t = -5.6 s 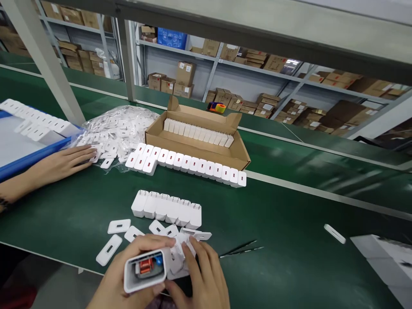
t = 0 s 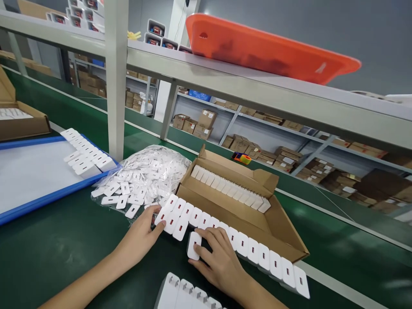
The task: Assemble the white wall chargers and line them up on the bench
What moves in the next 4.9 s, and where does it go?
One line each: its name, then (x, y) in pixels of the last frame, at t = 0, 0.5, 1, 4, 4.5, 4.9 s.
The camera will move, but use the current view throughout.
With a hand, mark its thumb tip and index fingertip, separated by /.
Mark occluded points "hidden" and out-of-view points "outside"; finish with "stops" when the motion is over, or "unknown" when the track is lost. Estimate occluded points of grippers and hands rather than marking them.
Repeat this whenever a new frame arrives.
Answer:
white wall charger: (194, 245) (190, 234) (189, 231) (184, 239) stops
right hand: (193, 252)/(197, 251) (186, 239)/(190, 238) (185, 238)/(189, 237) unknown

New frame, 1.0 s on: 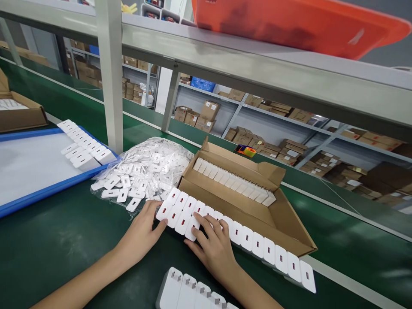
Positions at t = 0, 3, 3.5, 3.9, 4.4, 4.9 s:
white wall charger: (192, 227) (187, 235) stops

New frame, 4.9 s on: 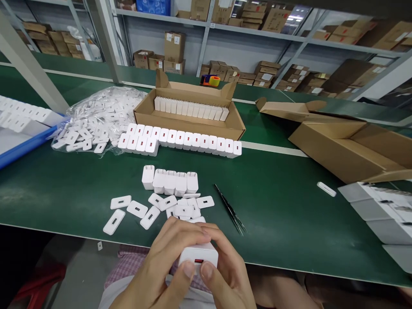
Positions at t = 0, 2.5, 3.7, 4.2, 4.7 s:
white wall charger: (198, 260) (161, 146) stops
white wall charger: (192, 182) (192, 182) (176, 241) (188, 251) (192, 258)
white slotted cover plate: hidden hidden (200, 236) (213, 225) (200, 232)
left hand: (196, 256)/(217, 244) (126, 131)/(132, 131) (193, 240)/(186, 224) (209, 253)/(202, 240) (212, 271)/(201, 254)
right hand: (199, 264)/(191, 233) (172, 134)/(168, 132) (205, 240)/(198, 232) (219, 219)/(213, 211) (211, 236)/(200, 229)

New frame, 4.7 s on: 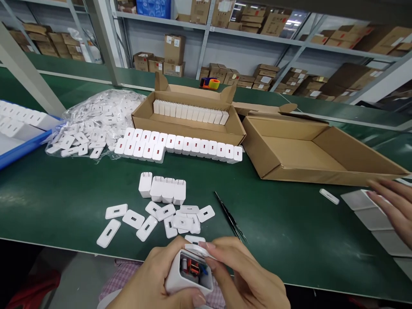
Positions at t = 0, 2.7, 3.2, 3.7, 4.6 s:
white wall charger: (190, 274) (173, 269) (181, 250) (179, 250) (184, 250)
white slotted cover plate: (198, 251) (164, 266) (177, 237) (174, 249) (184, 243)
left hand: (212, 297)/(200, 273) (149, 248)/(167, 246) (171, 215)/(179, 230) (173, 226)/(177, 238) (175, 224)/(175, 243)
right hand: (211, 255)/(199, 248) (181, 264)/(177, 255) (182, 253)/(173, 250) (173, 264)/(172, 260) (187, 255)/(183, 257)

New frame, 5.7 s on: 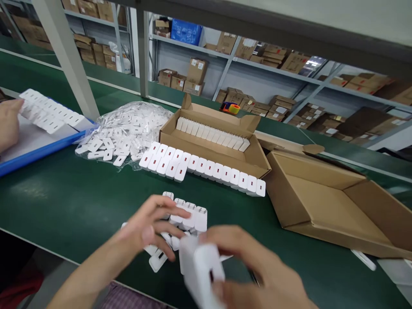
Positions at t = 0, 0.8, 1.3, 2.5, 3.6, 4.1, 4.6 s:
white wall charger: (202, 272) (192, 175) (193, 175) (192, 174) (187, 180) stops
white wall charger: (201, 218) (201, 218) (201, 218) (201, 218) hidden hidden outside
left hand: (162, 219)/(174, 206) (147, 155)/(147, 156) stops
right hand: (206, 271)/(202, 257) (190, 177)/(193, 177) (190, 177)/(193, 178) (186, 177)/(191, 177) unknown

